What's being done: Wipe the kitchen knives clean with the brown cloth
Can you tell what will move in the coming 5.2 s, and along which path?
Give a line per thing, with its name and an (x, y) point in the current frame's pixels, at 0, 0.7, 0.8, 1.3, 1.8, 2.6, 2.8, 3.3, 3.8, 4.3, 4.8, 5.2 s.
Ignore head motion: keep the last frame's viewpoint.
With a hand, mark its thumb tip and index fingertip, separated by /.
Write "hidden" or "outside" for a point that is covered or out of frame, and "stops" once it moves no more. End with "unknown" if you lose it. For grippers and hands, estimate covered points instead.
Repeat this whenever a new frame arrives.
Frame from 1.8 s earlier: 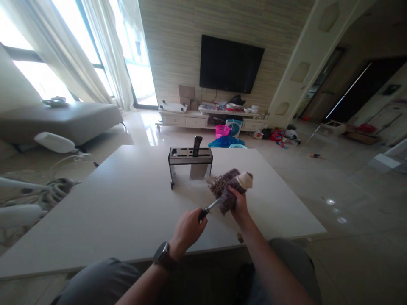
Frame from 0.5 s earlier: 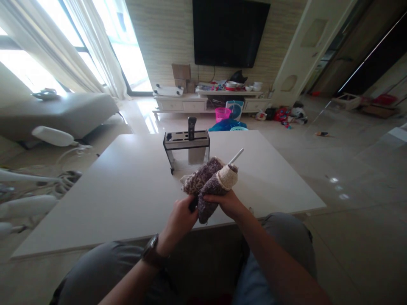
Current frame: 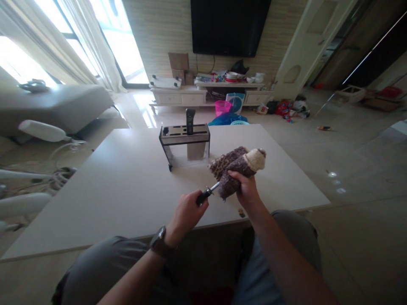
black-handled sharpening steel: (208, 192) (199, 202) stops
brown cloth with cream trim: (235, 169) (217, 184) stops
left hand: (205, 199)/(202, 206) (205, 207)/(205, 208) stops
right hand: (228, 172)/(233, 164) (209, 190)/(213, 181) stops

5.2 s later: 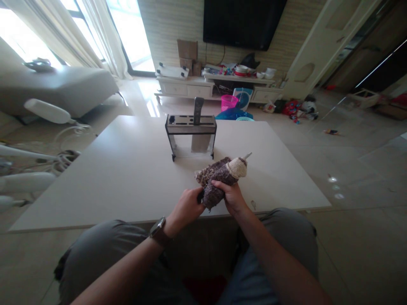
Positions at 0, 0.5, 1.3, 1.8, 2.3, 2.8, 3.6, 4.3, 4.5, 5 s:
black-handled sharpening steel: (201, 194) (201, 194) (201, 195) (201, 195) (202, 195) (213, 189) (200, 195) stops
brown cloth with cream trim: (220, 176) (220, 177) (219, 177) (219, 177) (221, 176) (254, 163) (220, 177) stops
right hand: (212, 182)/(215, 175) (212, 182)/(216, 175) (212, 182)/(216, 175) (212, 182)/(216, 175) (213, 181)/(218, 173) (246, 163)/(250, 159) (212, 182)/(216, 175) stops

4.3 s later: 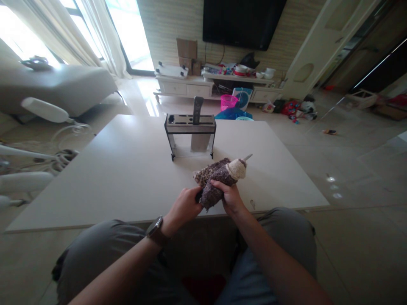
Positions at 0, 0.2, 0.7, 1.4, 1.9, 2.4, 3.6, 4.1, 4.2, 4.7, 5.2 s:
black-handled sharpening steel: (199, 195) (199, 195) (199, 195) (199, 195) (199, 195) (199, 196) (199, 195) (211, 188) (212, 189) (198, 194) (208, 188)
brown cloth with cream trim: (219, 177) (219, 177) (219, 178) (219, 178) (218, 178) (218, 178) (218, 178) (252, 164) (262, 162) (218, 177) (232, 169)
right hand: (211, 181)/(215, 174) (211, 182)/(215, 175) (212, 181)/(215, 176) (211, 182)/(215, 176) (212, 181)/(215, 176) (212, 181)/(215, 176) (211, 182)/(215, 177) (244, 163)/(247, 159) (253, 161)/(256, 156) (211, 182)/(216, 174) (225, 172)/(230, 165)

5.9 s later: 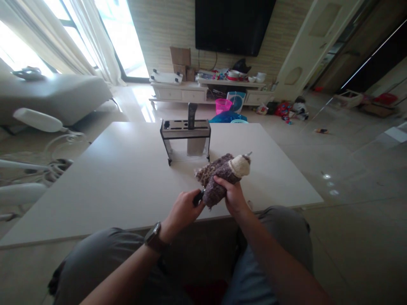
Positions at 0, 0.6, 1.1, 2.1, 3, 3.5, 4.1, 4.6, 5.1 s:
brown cloth with cream trim: (221, 175) (215, 180) stops
right hand: (215, 177)/(219, 171) (209, 183)/(212, 177) stops

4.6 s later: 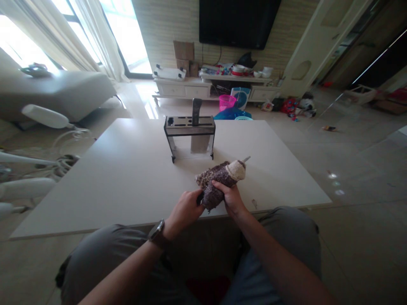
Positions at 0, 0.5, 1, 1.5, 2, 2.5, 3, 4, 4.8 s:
black-handled sharpening steel: (200, 197) (201, 197) (201, 197) (200, 198) (200, 198) (201, 198) (201, 198) (216, 192) (199, 201)
brown cloth with cream trim: (219, 180) (220, 180) (220, 180) (219, 180) (219, 181) (219, 180) (219, 180) (260, 163) (220, 183)
right hand: (213, 182)/(216, 176) (214, 182)/(216, 176) (213, 182)/(216, 176) (213, 182)/(216, 176) (213, 182)/(216, 177) (213, 182)/(216, 177) (213, 183)/(216, 177) (254, 162)/(256, 157) (214, 186)/(217, 178)

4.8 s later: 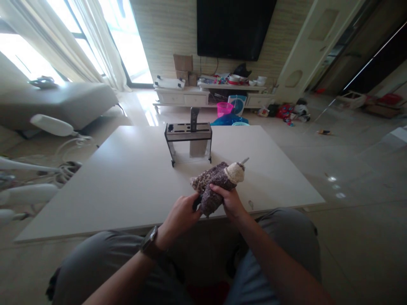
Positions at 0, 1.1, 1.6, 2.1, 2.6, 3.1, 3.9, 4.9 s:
black-handled sharpening steel: (198, 201) (200, 200) (200, 198) (199, 198) (199, 199) (200, 197) (206, 194) (201, 198)
brown cloth with cream trim: (216, 183) (217, 181) (217, 180) (216, 180) (216, 181) (218, 179) (227, 174) (220, 178)
right hand: (211, 186)/(214, 179) (211, 184)/(214, 177) (210, 183)/(213, 177) (209, 183)/(212, 176) (210, 183)/(213, 177) (212, 181)/(215, 176) (220, 176)/(223, 171) (214, 180)/(218, 175)

